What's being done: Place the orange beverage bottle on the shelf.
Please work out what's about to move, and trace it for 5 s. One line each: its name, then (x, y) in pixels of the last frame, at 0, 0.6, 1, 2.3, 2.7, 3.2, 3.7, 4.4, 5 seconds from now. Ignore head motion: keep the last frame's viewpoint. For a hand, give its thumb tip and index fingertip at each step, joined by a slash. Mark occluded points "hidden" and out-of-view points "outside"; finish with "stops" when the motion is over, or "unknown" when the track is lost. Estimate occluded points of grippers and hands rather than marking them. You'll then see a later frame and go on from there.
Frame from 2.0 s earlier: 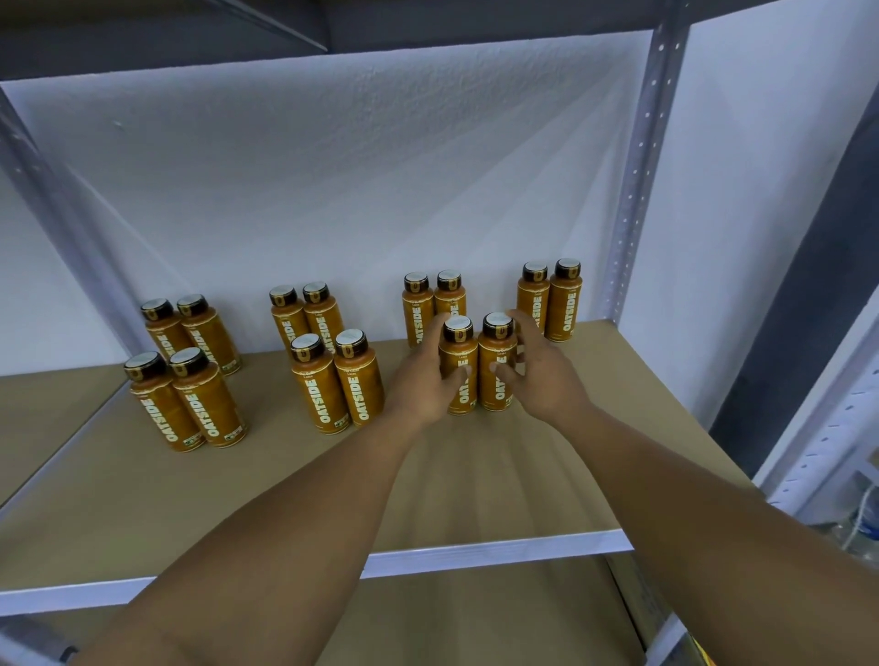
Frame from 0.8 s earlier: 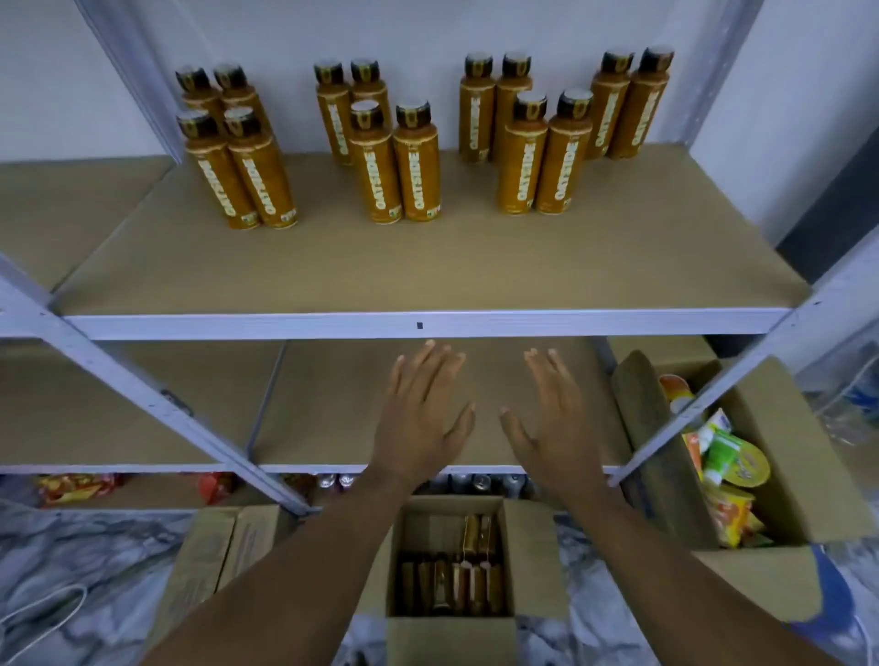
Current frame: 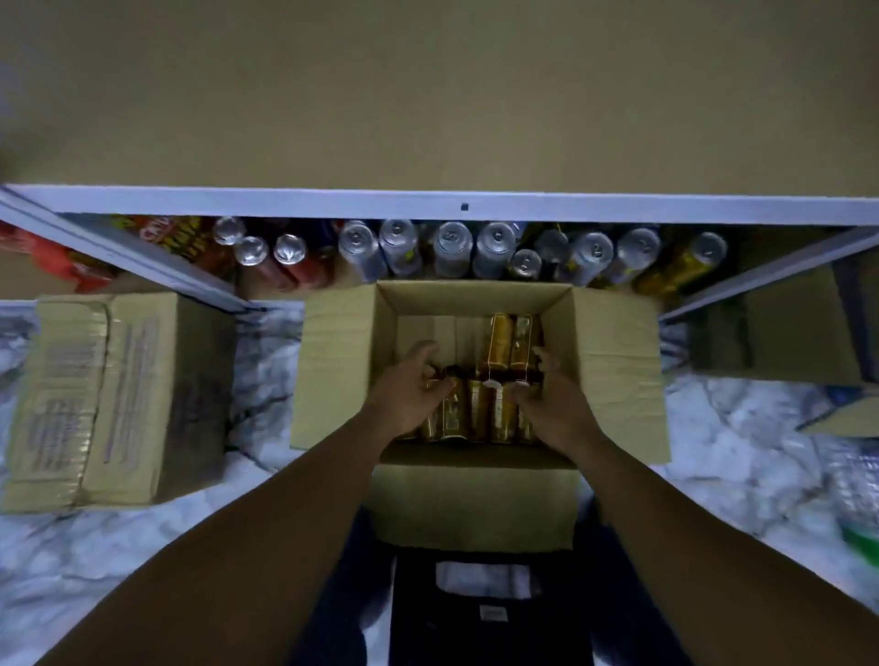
orange Oatside bottle: (499, 343) (498, 345) (500, 343) (446, 316) hidden hidden hidden hidden hidden
orange Oatside bottle: (522, 343) (524, 346) (525, 344) (541, 322) hidden hidden hidden hidden hidden
left hand: (454, 376)/(438, 340) (492, 360)/(472, 327) (504, 353)/(478, 326) (465, 302)/(443, 243) unknown
right hand: (508, 379)/(534, 339) (522, 365)/(548, 347) (522, 356)/(546, 342) (542, 300)/(575, 246) unknown

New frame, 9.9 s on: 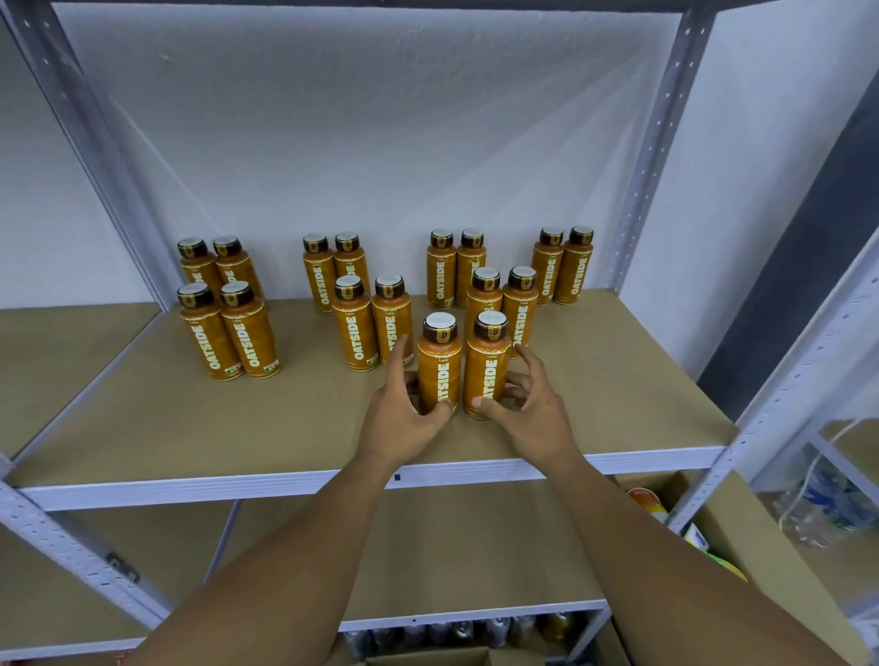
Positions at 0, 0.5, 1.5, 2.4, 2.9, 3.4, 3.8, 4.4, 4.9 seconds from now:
orange Oatside bottle: (439, 364) (441, 364) (449, 366) (570, 336) (579, 321) (584, 315) (584, 314) (584, 311) (593, 316)
orange Oatside bottle: (486, 364) (485, 363) (492, 366) (608, 336) (616, 321) (620, 314) (622, 311) (622, 310) (629, 316)
left hand: (453, 400)/(403, 334) (457, 400)/(403, 334) (457, 365)/(440, 305) (591, 330)/(578, 276) (603, 314)/(590, 262) (607, 308)/(592, 257) (610, 306)/(592, 257) (608, 317)/(585, 254) (583, 371)/(558, 338)
right hand: (472, 396)/(519, 343) (471, 397)/(517, 343) (475, 364)/(495, 304) (613, 325)/(634, 283) (625, 308)/(650, 272) (630, 301)/(654, 267) (633, 301)/(658, 266) (632, 301)/(664, 267) (605, 355)/(641, 318)

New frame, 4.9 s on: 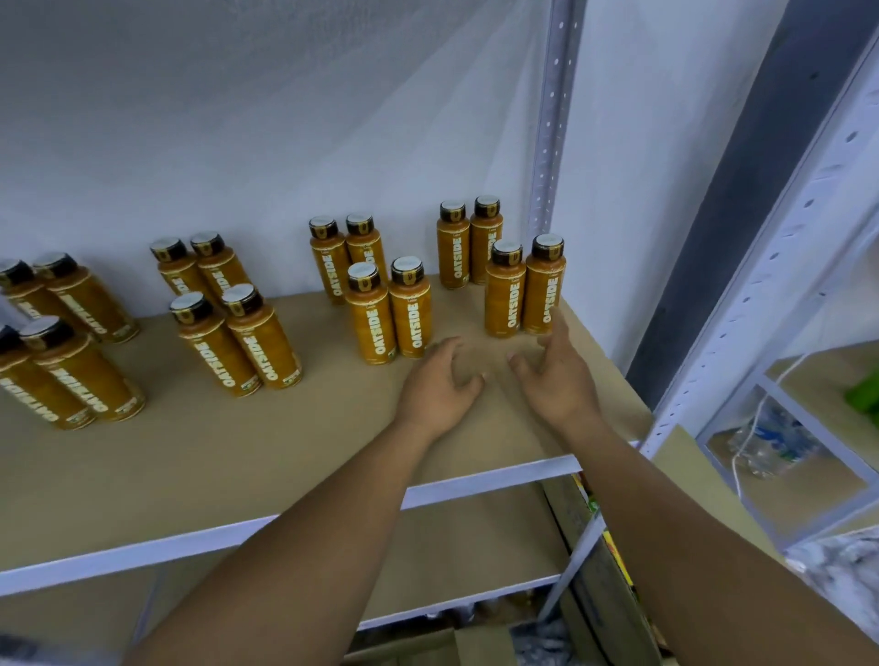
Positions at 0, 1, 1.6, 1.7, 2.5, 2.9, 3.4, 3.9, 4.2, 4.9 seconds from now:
left hand: (487, 371)/(461, 334) outside outside outside outside outside outside outside outside outside
right hand: (510, 351)/(548, 303) outside/(394, 656) outside outside outside outside outside outside outside outside/(384, 661)

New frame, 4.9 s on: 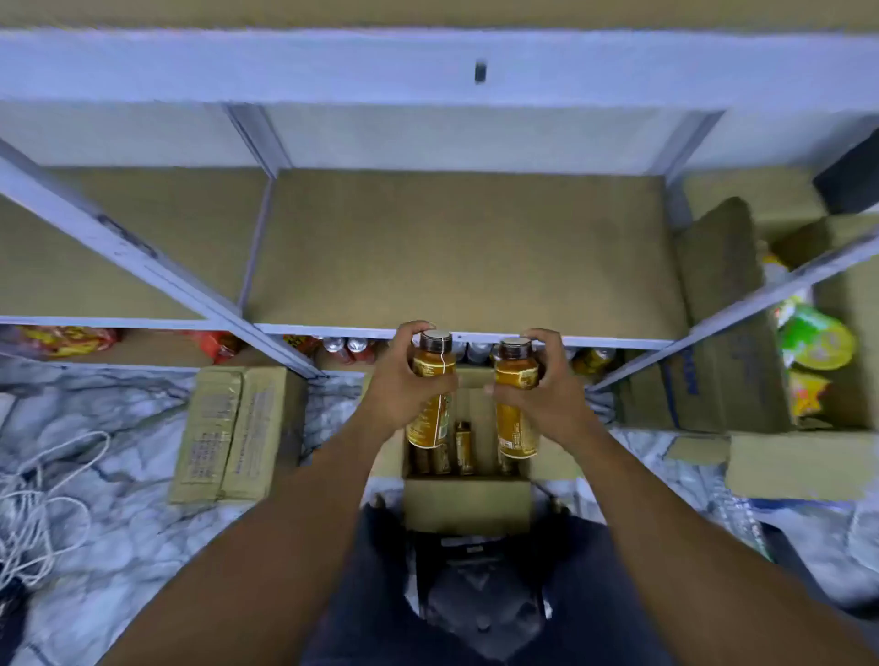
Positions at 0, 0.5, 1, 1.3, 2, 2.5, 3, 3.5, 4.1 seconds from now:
orange Oatside bottle: (431, 391) outside hidden hidden outside outside outside outside outside
orange Oatside bottle: (516, 400) outside hidden outside outside outside outside outside outside
left hand: (458, 384)/(436, 336) (510, 64)/outside outside outside outside outside outside outside outside
right hand: (487, 394)/(519, 341) (540, 91)/outside outside outside outside outside outside outside outside

